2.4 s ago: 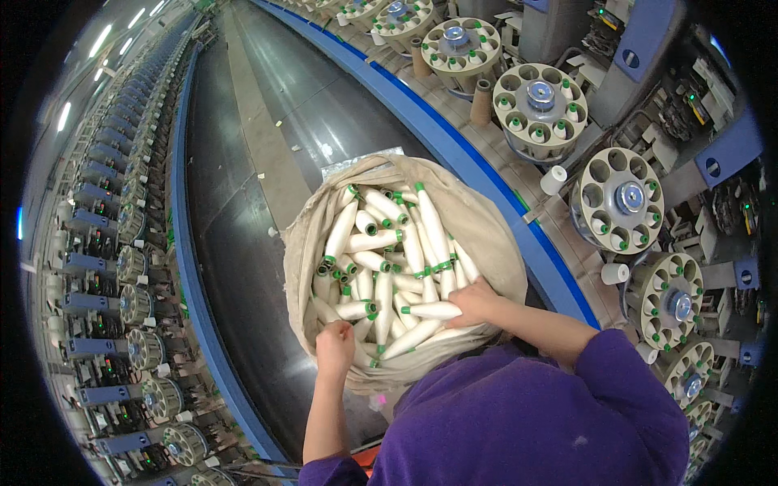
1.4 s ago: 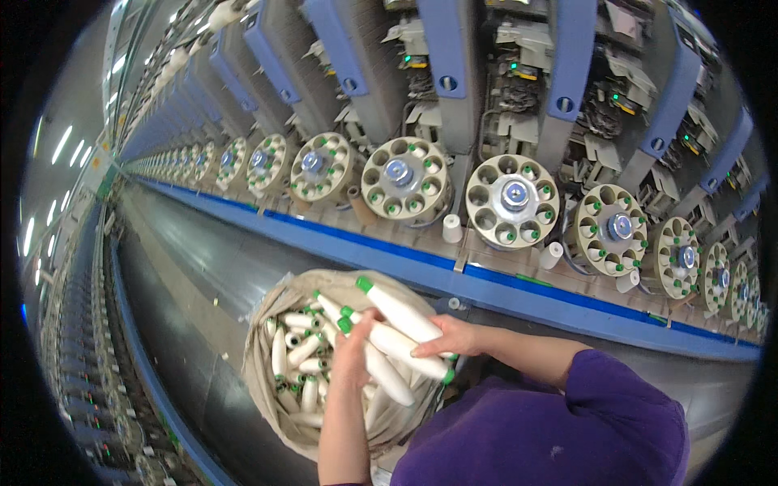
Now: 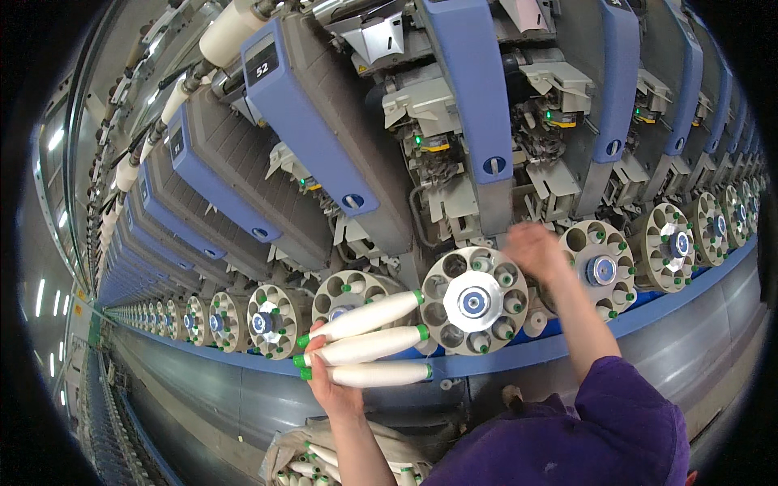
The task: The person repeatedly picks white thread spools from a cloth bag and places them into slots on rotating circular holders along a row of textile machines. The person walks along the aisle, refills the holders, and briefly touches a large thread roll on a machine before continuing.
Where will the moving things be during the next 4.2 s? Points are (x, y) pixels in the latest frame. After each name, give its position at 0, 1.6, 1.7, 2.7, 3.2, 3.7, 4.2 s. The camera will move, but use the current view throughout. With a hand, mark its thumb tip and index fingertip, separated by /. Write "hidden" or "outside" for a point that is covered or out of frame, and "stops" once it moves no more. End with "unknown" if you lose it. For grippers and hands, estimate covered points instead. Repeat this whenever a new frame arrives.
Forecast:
bunch of white thread spools with green tips: (368, 344) (399, 330) (402, 330) hidden hidden hidden hidden
beige cloth bag of spools on a cart: (346, 462) (346, 462) (346, 462) (346, 462) (346, 462) (346, 462) (298, 483)
left hand: (310, 359)/(321, 337) (334, 343)/(350, 320) (335, 342)/(350, 320) (427, 326)/(436, 328) outside outside outside
right hand: (533, 236)/(524, 238) (538, 236)/(529, 245) (518, 260)/(510, 271) (480, 313)/(483, 315) (464, 229)/(462, 219) (307, 466)/(307, 462) (297, 476)/(290, 472)

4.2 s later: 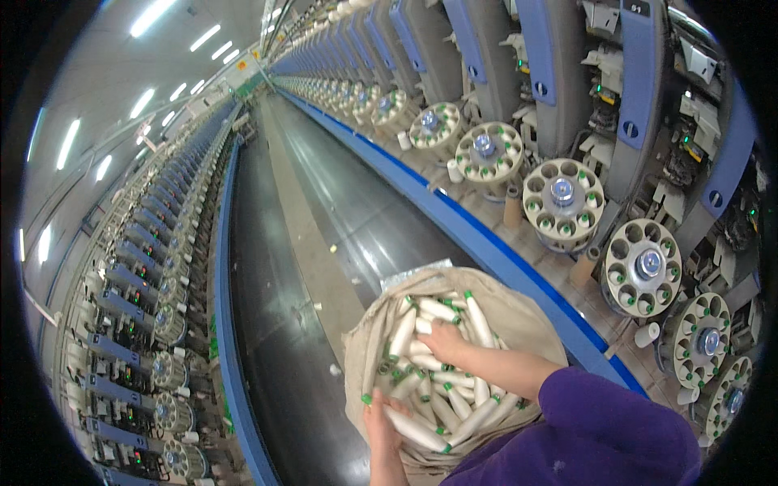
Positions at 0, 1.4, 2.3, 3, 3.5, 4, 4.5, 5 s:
bunch of white thread spools with green tips: (411, 428) (596, 223) (579, 223) (603, 224) (616, 223) hidden hidden hidden
bunch of white thread spools with green tips: hidden hidden hidden hidden hidden (540, 293) (349, 346) (340, 315)
beige cloth bag of spools on a cart: (447, 364) (490, 204) (490, 204) (490, 204) (490, 204) (490, 204) (350, 244) (315, 226)
left hand: (375, 391)/(385, 400) (555, 199)/(564, 199) (541, 189)/(555, 188) (569, 191)/(583, 189) (614, 231)/(617, 219) (567, 261)/(566, 251) (337, 309)/(342, 312) (336, 290)/(345, 292)
right hand: (432, 349)/(425, 339) (697, 234)/(690, 245) (696, 278)/(690, 274) (717, 283)/(712, 275) (663, 271)/(656, 280) (654, 279)/(660, 279) (384, 260)/(383, 250) (372, 248)/(375, 236)

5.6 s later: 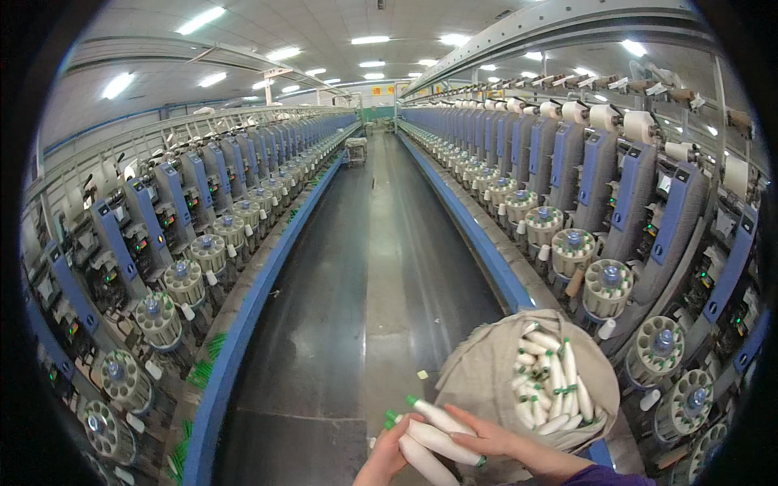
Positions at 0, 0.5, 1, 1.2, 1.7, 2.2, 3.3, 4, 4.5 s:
bunch of white thread spools with green tips: (435, 441) (354, 333) (334, 221) (351, 200) (380, 172) (393, 159) (414, 143) (416, 139) (421, 136)
left hand: (405, 417)/(421, 417) (325, 319)/(339, 318) (314, 216)/(324, 214) (336, 193)/(344, 193) (369, 168)/(375, 169) (383, 155)/(388, 155) (407, 140)/(410, 140) (410, 136)/(413, 136) (415, 134)/(418, 134)
right hand: (454, 442)/(447, 412) (388, 317)/(384, 334) (372, 213)/(368, 220) (394, 196)/(390, 200) (396, 180)/(395, 181) (426, 166)/(425, 166) (417, 149)/(415, 150) (447, 142)/(447, 143) (426, 140)/(426, 142)

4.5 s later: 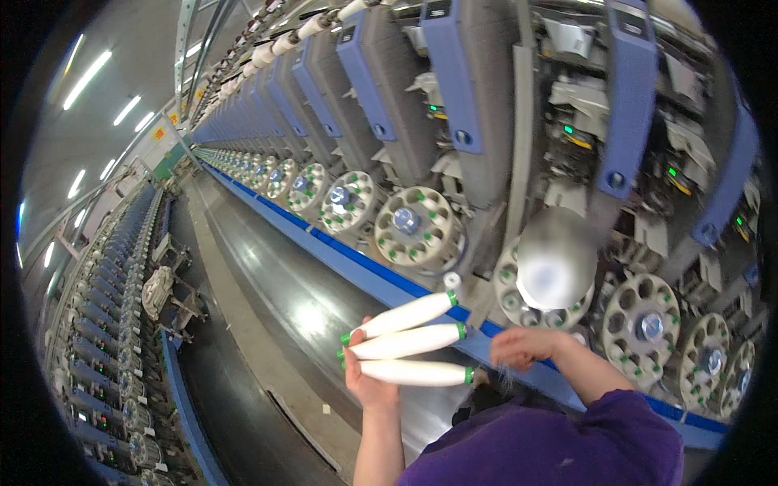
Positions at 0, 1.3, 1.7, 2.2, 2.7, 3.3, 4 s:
bunch of white thread spools with green tips: (407, 341) (243, 192) (265, 184) hidden hidden hidden hidden
left hand: (344, 351)/(363, 331) (238, 189)/(241, 188) (265, 182)/(264, 181) (256, 166)/(256, 172) (253, 207)/(256, 209) (225, 240)/(226, 244) (220, 212)/(221, 214)
right hand: (499, 356)/(494, 364) (296, 179)/(300, 182) (252, 166)/(254, 170) (268, 177)/(268, 181) (296, 170)/(302, 168) (229, 170)/(233, 170) (236, 135)/(239, 136)

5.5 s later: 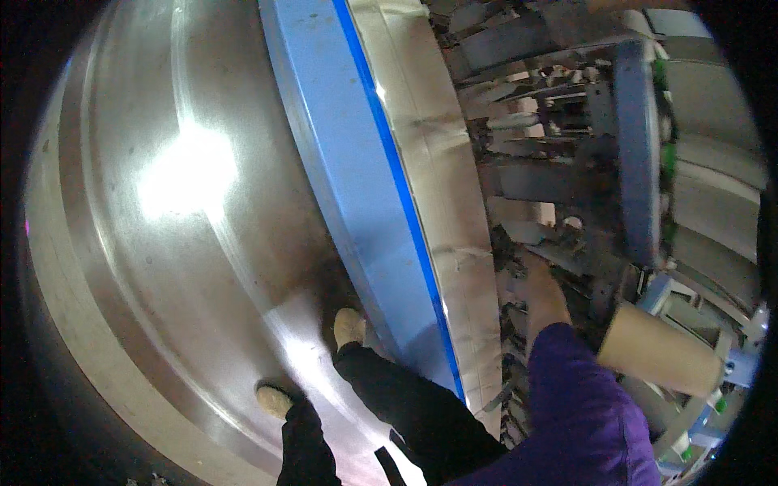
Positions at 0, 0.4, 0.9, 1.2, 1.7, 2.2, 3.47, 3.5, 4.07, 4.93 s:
empty green spool tube: hidden (508, 248) (457, 350) hidden hidden hidden hidden hidden hidden hidden
right hand: (534, 251)/(542, 250) (514, 248)/(513, 249) (433, 352)/(410, 351) (269, 264)/(268, 253) unknown

